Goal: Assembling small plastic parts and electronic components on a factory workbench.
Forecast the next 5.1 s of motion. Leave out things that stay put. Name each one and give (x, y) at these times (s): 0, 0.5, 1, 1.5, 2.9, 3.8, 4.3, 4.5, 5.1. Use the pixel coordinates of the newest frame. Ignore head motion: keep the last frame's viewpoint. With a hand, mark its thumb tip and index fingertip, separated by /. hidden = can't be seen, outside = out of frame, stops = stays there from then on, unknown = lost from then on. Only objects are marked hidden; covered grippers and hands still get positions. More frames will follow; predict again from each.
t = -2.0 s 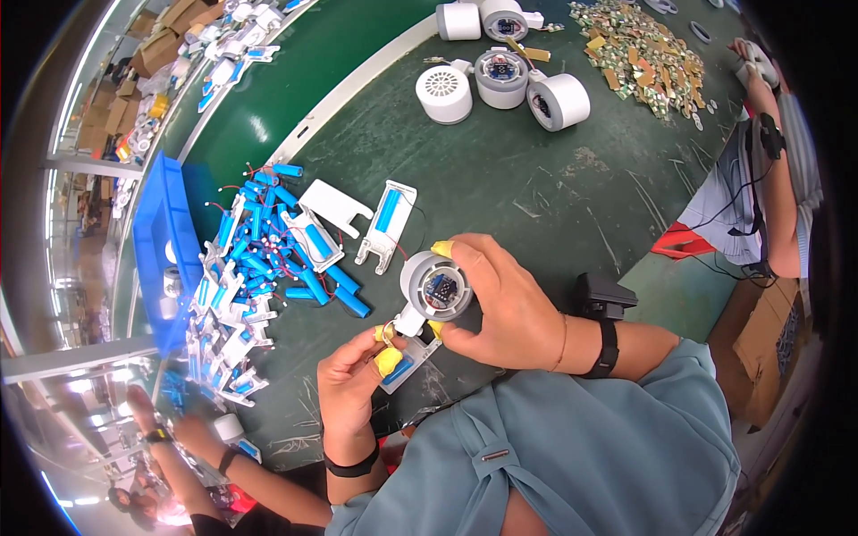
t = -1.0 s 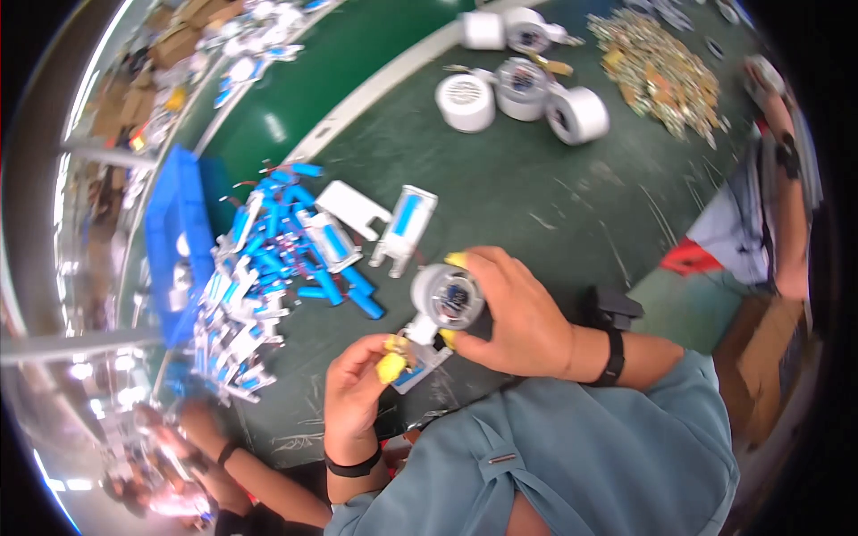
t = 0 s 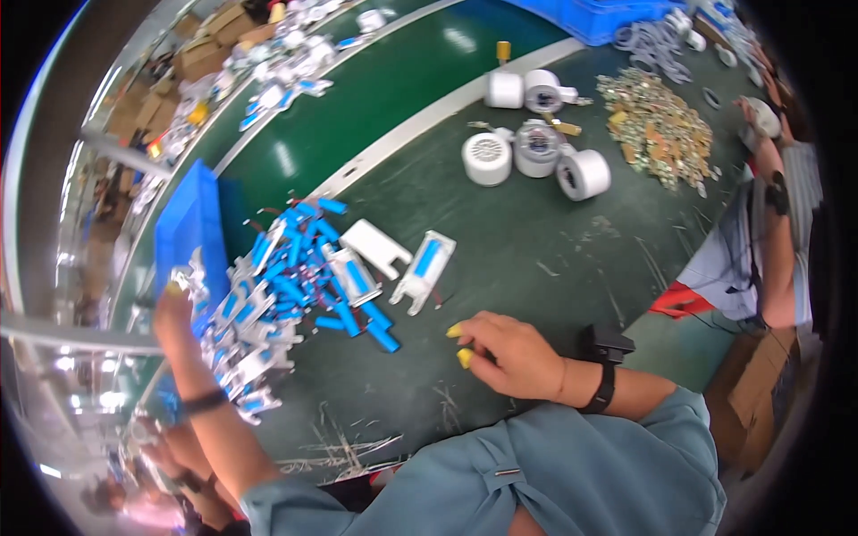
white round fan head with wired circuit board: (487, 158) (492, 160) (456, 208) (454, 211) (477, 268) (478, 273) stops
white handle shell with blue battery: (424, 269) (424, 269) (436, 261) (406, 316) (446, 367) (469, 388) (471, 373) stops
left hand: (170, 313)/(165, 302) (371, 378)/(379, 362) (422, 328)/(445, 305) (430, 355)/(437, 341) (454, 365)/(452, 353) (459, 372)/(465, 360) (453, 363)/(457, 349) stops
right hand: (472, 356)/(457, 334) (521, 167)/(497, 134) (494, 222)/(489, 194) (521, 250)/(514, 236) (492, 353)/(483, 360) (490, 363)/(481, 362) (492, 351)/(483, 357) (490, 350)/(480, 356) (486, 360)/(487, 370)

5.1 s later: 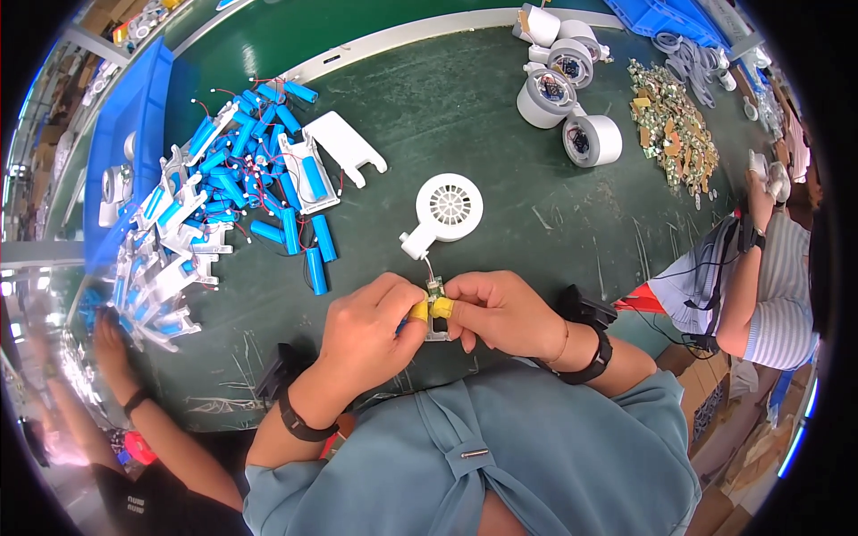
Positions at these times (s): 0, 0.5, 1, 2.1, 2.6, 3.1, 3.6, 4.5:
white round fan head with wired circuit board: (449, 208) (451, 208) (448, 207) (427, 218) (407, 214) (405, 218) (408, 217) (176, 329)
white handle shell with blue battery: (426, 328) (427, 333) (428, 330) (395, 335) (395, 335) (395, 335) (395, 335) (167, 397)
left hand: (411, 312)/(417, 298) (406, 319)/(415, 298) (407, 320)/(415, 301) (388, 316)/(398, 298) (366, 311)/(385, 293) (368, 312)/(386, 292) (375, 308)/(389, 293) (136, 376)/(146, 353)
right hand: (448, 311)/(446, 322) (448, 315)/(445, 326) (443, 311)/(443, 323) (438, 261)/(460, 175) (422, 263)/(462, 181) (420, 265)/(454, 181) (420, 263)/(453, 179) (441, 274)/(423, 232)

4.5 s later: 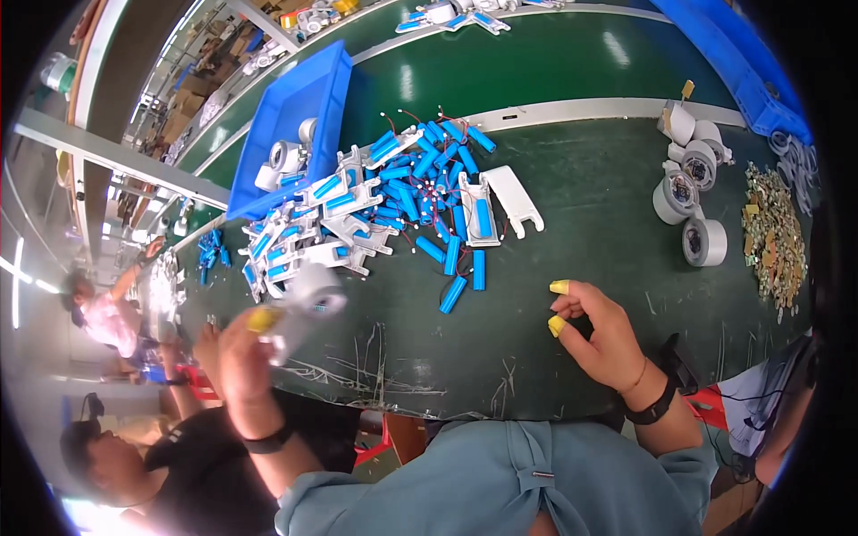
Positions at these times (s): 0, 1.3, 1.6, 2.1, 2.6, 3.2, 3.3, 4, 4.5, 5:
white round fan head with wired circuit board: (315, 293) hidden hidden (245, 289) (245, 289) (245, 289) (245, 289) hidden hidden hidden
white handle shell with blue battery: (279, 343) hidden hidden (260, 310) (260, 310) (260, 310) (260, 310) hidden hidden hidden
white round fan head with wired circuit board: (704, 243) (705, 244) (625, 303) (627, 282) (629, 282) (619, 282) (621, 282) (620, 283) (609, 295) (599, 301)
white handle shell with blue battery: (512, 198) (539, 206) (480, 303) (475, 314) (477, 313) (478, 301) (472, 307) (478, 323) (475, 304) (496, 311)
left hand: (262, 314)/(277, 301) (515, 248)/(536, 235) (464, 336)/(484, 326) (418, 341)/(431, 316) (414, 340)/(448, 335) (457, 359)/(480, 356) (442, 342)/(474, 342) (462, 362)/(494, 342) (494, 363)/(515, 356) (521, 361)/(542, 347)
right hand: (562, 328)/(561, 289) (704, 254)/(723, 222) (629, 319)/(626, 279) (573, 348)/(570, 303) (580, 320)/(565, 313) (589, 359)/(576, 356) (591, 361)/(579, 356) (585, 355)/(571, 352) (571, 366)/(558, 365) (558, 372)/(545, 367)

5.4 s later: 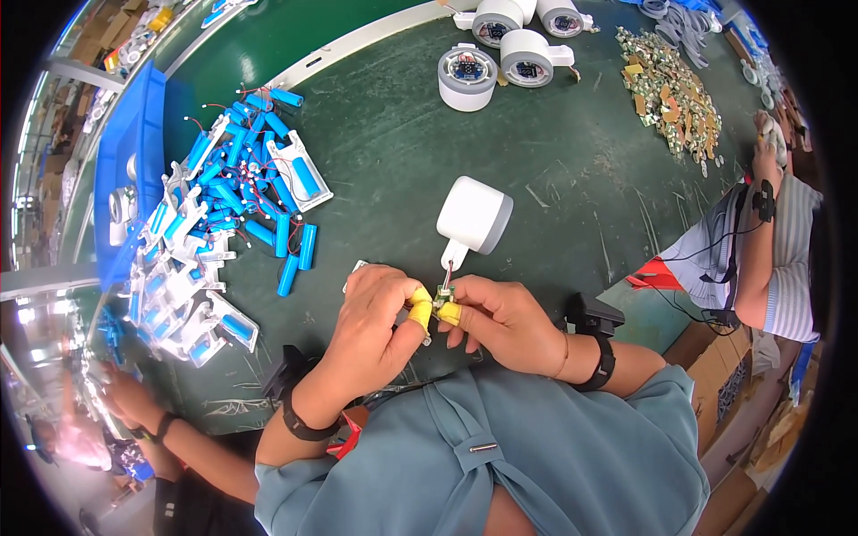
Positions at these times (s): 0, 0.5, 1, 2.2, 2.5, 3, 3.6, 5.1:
white round fan head with wired circuit board: (475, 214) (472, 211) (470, 210) (457, 211) (449, 212) (449, 216) (153, 342) hidden
white handle shell with blue battery: (361, 272) (347, 284) (342, 286) (363, 305) (363, 305) (363, 305) (160, 412) hidden
white round fan head with wired circuit board: (466, 78) (466, 78) (466, 78) (466, 78) (466, 78) (466, 78) (466, 78) (450, 186)
white handle shell with blue battery: (300, 173) (300, 173) (300, 173) (300, 173) (300, 173) (300, 173) (300, 173) (367, 206)
left hand: (410, 316)/(418, 292) (406, 319)/(411, 295) (407, 316)/(416, 296) (402, 299)/(405, 271) (387, 295)/(391, 269) (385, 299)/(387, 272) (132, 383)/(127, 371) (381, 305)/(372, 266)
right hand: (454, 310)/(440, 312) (443, 296)/(435, 294) (439, 298)/(439, 300) (473, 257)/(514, 185) (461, 257)/(493, 187) (461, 261)/(491, 188) (463, 310)/(447, 274) (465, 205)/(438, 176)

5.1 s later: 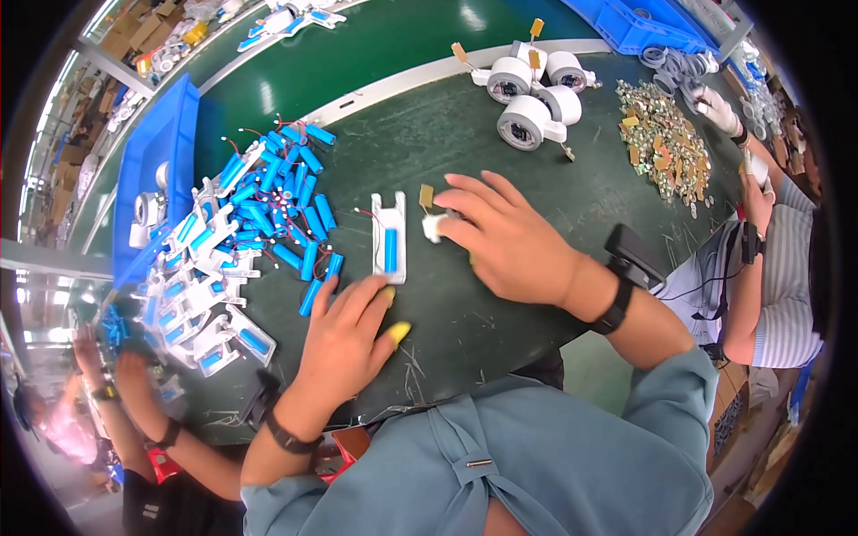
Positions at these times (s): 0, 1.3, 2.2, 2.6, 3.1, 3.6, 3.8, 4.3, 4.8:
white round fan head with wired circuit board: (463, 228) (528, 229) (437, 233) (438, 235) (435, 241) (437, 238) (436, 240) stops
white handle shell with blue battery: (389, 240) (396, 315) (414, 347) (411, 349) (403, 356) (347, 325) (348, 325) (350, 311) (349, 314)
left hand: (393, 331)/(389, 294) (390, 303)/(397, 285) (409, 332)/(415, 319) (407, 331)/(414, 319) (403, 335)/(409, 324) (411, 338)/(413, 321) (412, 337)/(416, 321) (414, 336)/(412, 312) (415, 328)/(411, 313)
right hand: (475, 245)/(454, 218) (588, 279)/(580, 257) (446, 316)/(430, 318) (443, 325)/(430, 324) (441, 330)/(431, 331) (440, 325)/(438, 323) (439, 325)/(439, 323) (429, 337)/(443, 330) (430, 339)/(439, 328)

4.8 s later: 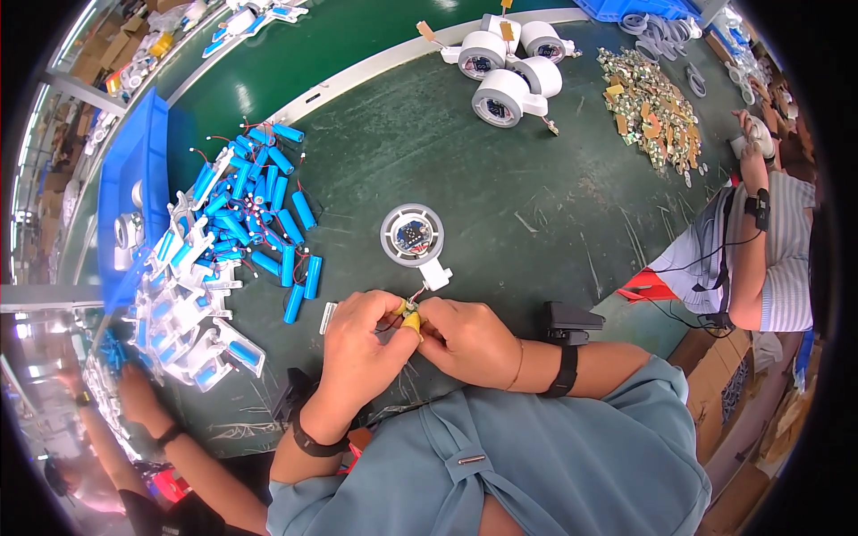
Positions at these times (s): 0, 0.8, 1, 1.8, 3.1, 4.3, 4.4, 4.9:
white round fan head with wired circuit board: (412, 234) (408, 273) (373, 307) hidden (138, 375) stops
white handle shell with blue battery: (332, 319) (381, 363) (329, 371) hidden hidden hidden hidden hidden
white round fan head with wired circuit board: (481, 55) (481, 55) (481, 55) (481, 55) (421, 111) (401, 247) stops
white handle shell with blue battery: (240, 348) (240, 348) (240, 348) (240, 348) (315, 388) (373, 370) (368, 368) (379, 369)
left hand: (403, 326)/(397, 311) (367, 324)/(375, 316) (265, 341)/(302, 325) (159, 350)/(146, 343) (325, 378)/(305, 366) (377, 359)/(375, 341) (378, 357)/(374, 341) (380, 353)/(381, 347)
right hand: (420, 336)/(428, 324) (459, 277)/(455, 237) (455, 286)/(447, 254) (465, 292)/(453, 270) (445, 173)/(434, 173) (414, 342)/(408, 350) (414, 342)/(410, 352) (415, 345)/(415, 353)

